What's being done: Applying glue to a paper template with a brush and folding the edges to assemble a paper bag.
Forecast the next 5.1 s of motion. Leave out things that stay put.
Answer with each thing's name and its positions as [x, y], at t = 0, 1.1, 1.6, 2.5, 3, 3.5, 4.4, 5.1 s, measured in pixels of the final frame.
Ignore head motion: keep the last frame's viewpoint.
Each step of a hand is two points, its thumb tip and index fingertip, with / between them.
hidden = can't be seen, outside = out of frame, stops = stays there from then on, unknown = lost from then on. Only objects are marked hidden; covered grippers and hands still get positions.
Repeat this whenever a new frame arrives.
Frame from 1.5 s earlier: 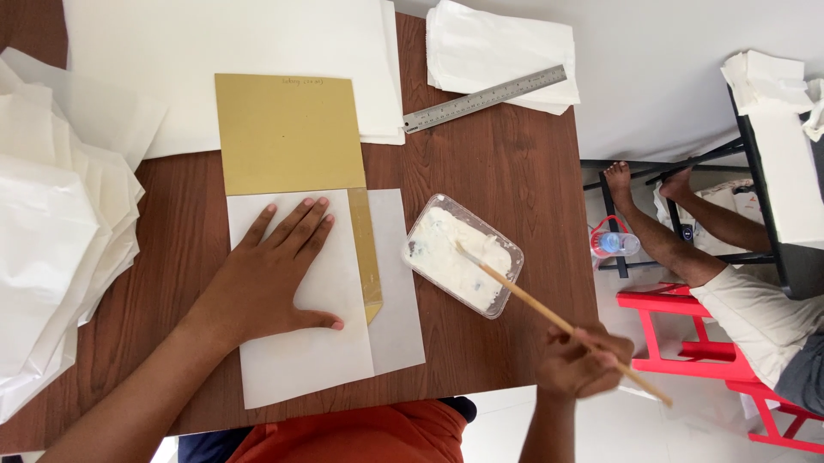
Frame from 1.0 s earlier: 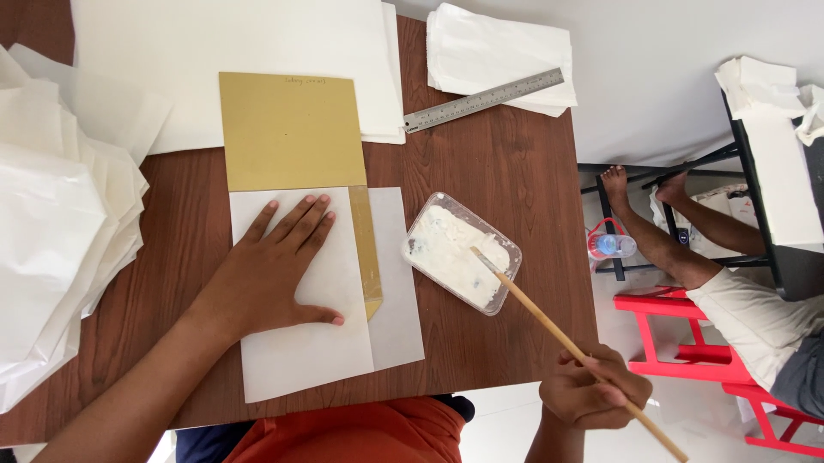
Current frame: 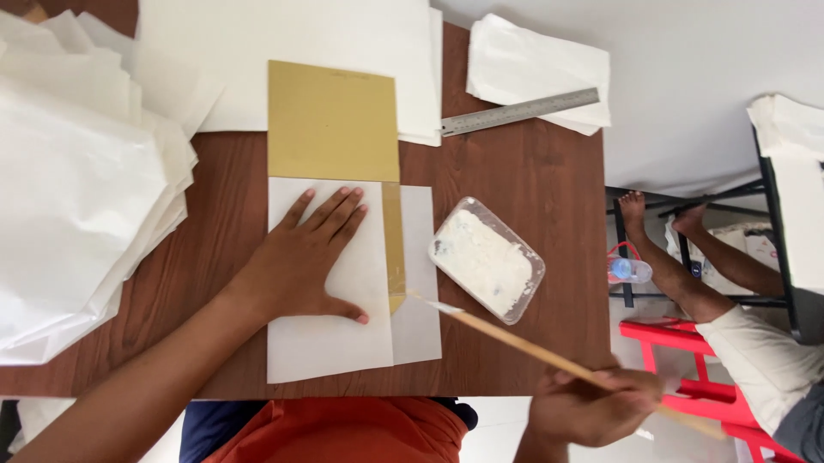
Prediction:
wooden glue brush: [564, 364] [490, 343] [505, 343] [513, 371] [503, 328] [541, 326] [547, 268] [558, 304]
right hand: [638, 405]/[606, 384] [522, 363]/[498, 348] [537, 359]/[508, 348] [538, 375]/[507, 366] [540, 307]/[503, 325] [575, 311]/[543, 314] [618, 279]/[577, 278] [615, 323]/[575, 306]

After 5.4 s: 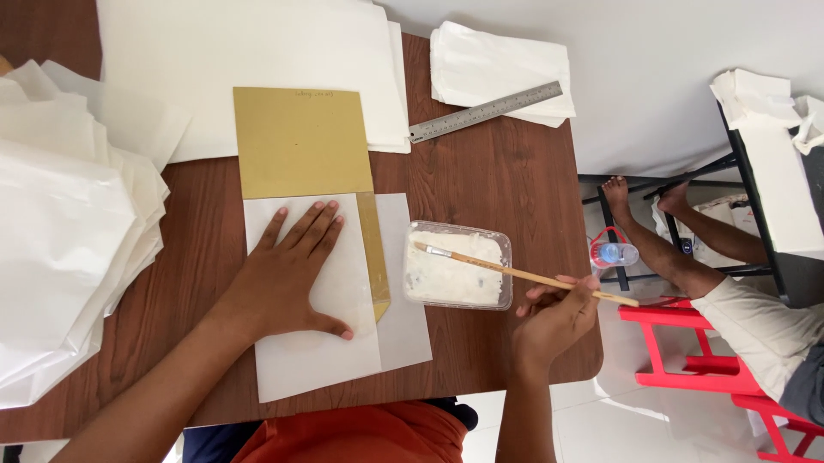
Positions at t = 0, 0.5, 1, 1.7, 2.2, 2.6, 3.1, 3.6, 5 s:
wooden glue brush: [525, 275] [518, 275] [496, 352] [482, 345] [483, 349] [466, 332] [490, 360] [569, 356] [544, 300]
right hand: [601, 283]/[559, 280] [586, 280]/[549, 282] [549, 367]/[517, 356] [522, 357]/[487, 342] [520, 357]/[487, 347] [494, 342]/[473, 333] [529, 372]/[497, 361] [618, 381]/[588, 370] [613, 318]/[573, 308]

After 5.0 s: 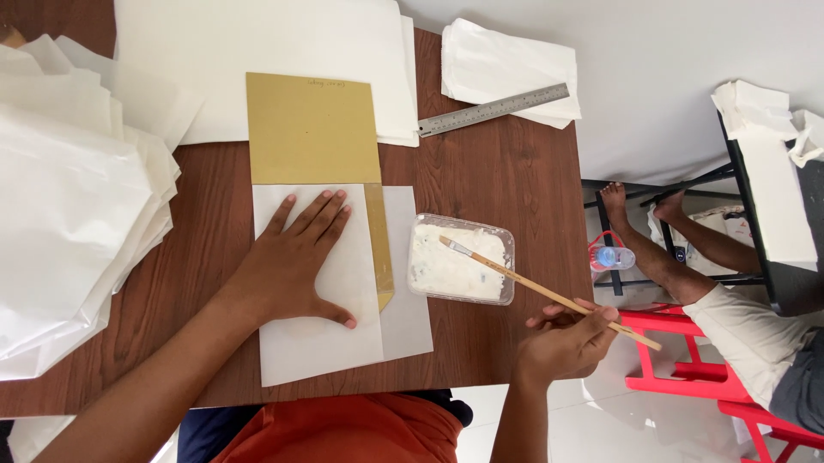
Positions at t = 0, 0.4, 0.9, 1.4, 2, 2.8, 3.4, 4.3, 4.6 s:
wooden glue brush: [550, 295] [528, 294] [529, 295] [524, 284] [535, 297] [508, 413] [532, 390] [495, 366] [499, 356]
right hand: [618, 314]/[578, 303] [575, 309]/[544, 299] [583, 317]/[549, 301] [591, 298]/[553, 291] [607, 320]/[566, 310] [549, 428]/[519, 412] [562, 400]/[528, 387] [523, 376]/[508, 375] [533, 369]/[504, 358]

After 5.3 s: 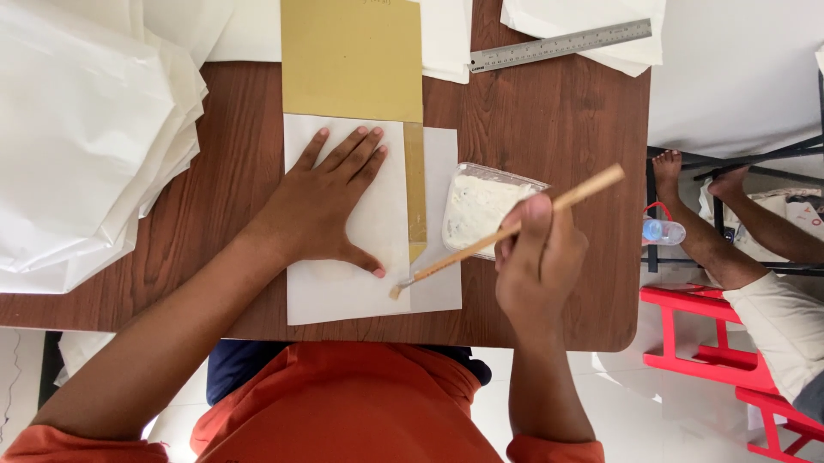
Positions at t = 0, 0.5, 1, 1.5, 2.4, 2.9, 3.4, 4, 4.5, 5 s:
wooden glue brush: [507, 230] [537, 275] [523, 292] [544, 364] [536, 343] [562, 241] [542, 232] [536, 227] [548, 209] [548, 209]
right hand: [546, 206]/[505, 236] [580, 286]/[553, 270] [550, 305]/[523, 293] [571, 374]/[541, 360] [573, 353]/[540, 341] [626, 261]/[609, 258] [588, 247]/[575, 264] [578, 249]/[559, 277] [473, 295]/[475, 294] [462, 273]/[472, 245]

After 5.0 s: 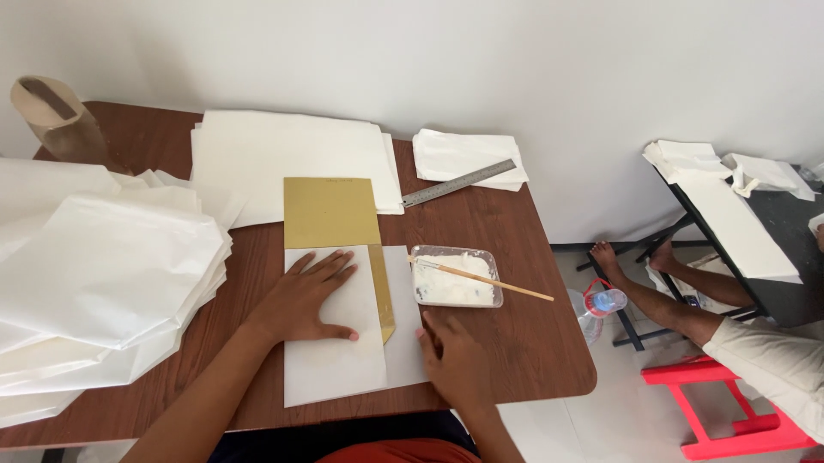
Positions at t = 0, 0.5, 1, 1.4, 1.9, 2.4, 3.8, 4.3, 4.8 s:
folded white paper sheet: [353, 323] [347, 328] [339, 326] [343, 327] [336, 327] [336, 324] [334, 319] [326, 318] [329, 324]
left hand: [358, 338]/[354, 266] [355, 349]/[354, 270] [351, 340]/[346, 267] [357, 327]/[345, 260] [357, 328]/[347, 257] [352, 327]/[344, 258] [355, 328]/[347, 256] [353, 313]/[356, 261] [352, 345]/[355, 265]
right hand: [422, 332]/[428, 314] [392, 326]/[406, 312] [367, 321]/[371, 322] [370, 299]/[387, 289] [363, 295]/[372, 296] [374, 285]/[381, 293] [364, 292]/[374, 291] [370, 283]/[368, 278] [365, 381]/[374, 366]

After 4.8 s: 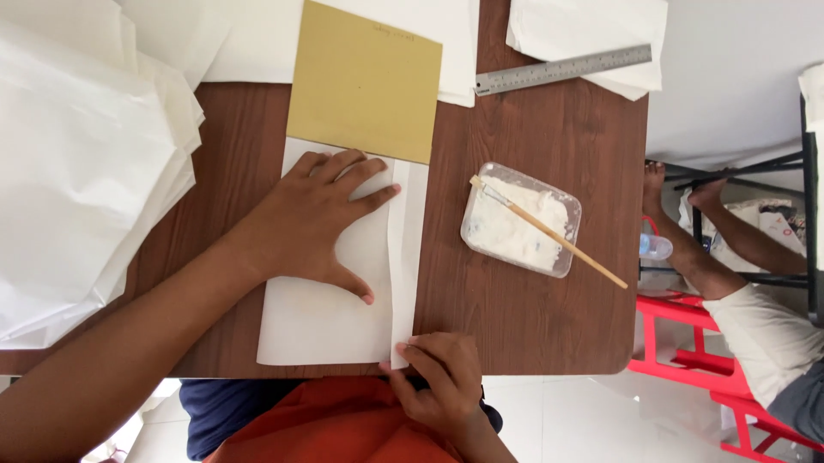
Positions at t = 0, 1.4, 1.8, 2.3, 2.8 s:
left hand: [374, 304]/[393, 189] [401, 255]/[391, 182] [373, 199]/[391, 181] [359, 199]/[397, 175] [348, 389]/[377, 314]
right hand: [387, 364]/[403, 351] [391, 372]/[389, 369] [387, 312]/[394, 251] [386, 461]/[380, 371] [485, 343]/[465, 329]

